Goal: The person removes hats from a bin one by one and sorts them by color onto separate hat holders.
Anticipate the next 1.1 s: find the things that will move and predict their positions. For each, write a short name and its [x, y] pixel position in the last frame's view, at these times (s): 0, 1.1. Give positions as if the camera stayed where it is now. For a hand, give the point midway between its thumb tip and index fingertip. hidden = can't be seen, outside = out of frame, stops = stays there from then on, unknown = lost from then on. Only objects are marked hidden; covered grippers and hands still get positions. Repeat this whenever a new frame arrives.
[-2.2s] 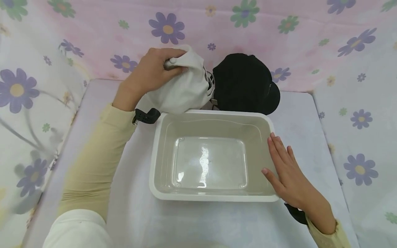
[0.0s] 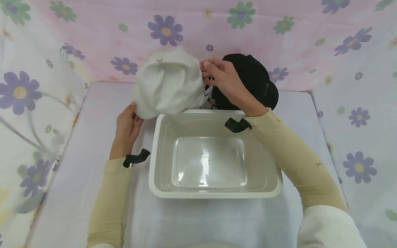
white baseball cap: [169, 83] [168, 68]
left hand: [132, 100] [128, 85]
right hand: [198, 64] [194, 47]

